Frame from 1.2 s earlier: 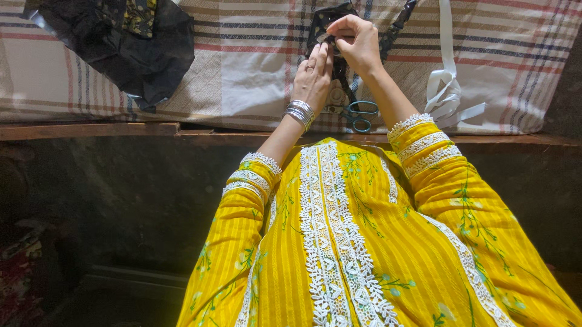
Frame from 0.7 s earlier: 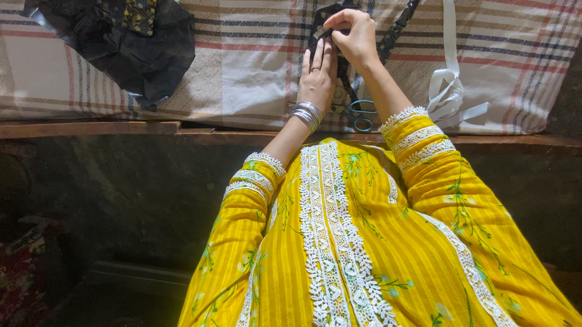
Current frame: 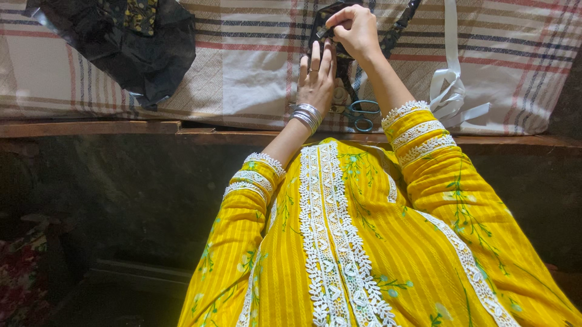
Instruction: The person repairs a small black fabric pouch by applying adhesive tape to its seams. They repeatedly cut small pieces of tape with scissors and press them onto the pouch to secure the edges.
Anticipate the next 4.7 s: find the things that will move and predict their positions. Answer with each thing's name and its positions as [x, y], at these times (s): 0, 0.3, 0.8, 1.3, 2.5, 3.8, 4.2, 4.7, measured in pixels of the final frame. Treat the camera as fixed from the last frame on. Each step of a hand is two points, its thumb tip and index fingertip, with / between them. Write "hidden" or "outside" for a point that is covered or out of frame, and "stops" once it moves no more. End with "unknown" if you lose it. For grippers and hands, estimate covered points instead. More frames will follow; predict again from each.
left hand: [321, 81]/[330, 45] [324, 80]/[330, 46] [330, 84]/[333, 50] [328, 92]/[334, 48] [328, 98]/[335, 49] [327, 92]/[334, 51] [321, 82]/[331, 50] [326, 79]/[333, 54]
right hand: [338, 26]/[330, 22] [337, 25]/[330, 22] [332, 28]/[331, 24] [327, 26]/[332, 21] [338, 35]/[333, 24] [347, 47]/[341, 31] [342, 45]/[370, 11] [349, 33]/[345, 23]

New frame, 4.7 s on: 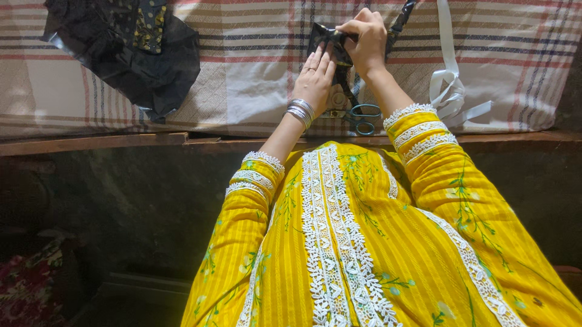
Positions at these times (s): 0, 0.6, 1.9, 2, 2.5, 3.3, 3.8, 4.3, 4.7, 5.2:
left hand: [325, 82]/[330, 58] [322, 82]/[327, 62] [328, 59]/[324, 59] [326, 66]/[324, 65] [325, 56]/[326, 55] [322, 59]/[320, 61] [322, 66]/[319, 69] stops
right hand: [345, 37]/[340, 27] [339, 51]/[334, 40] [334, 62]/[340, 23] [337, 65]/[339, 23] [341, 61]/[338, 19] [341, 61]/[334, 24] [340, 69]/[342, 30] [342, 69]/[341, 31] [344, 66]/[333, 40] [341, 71]/[329, 52]

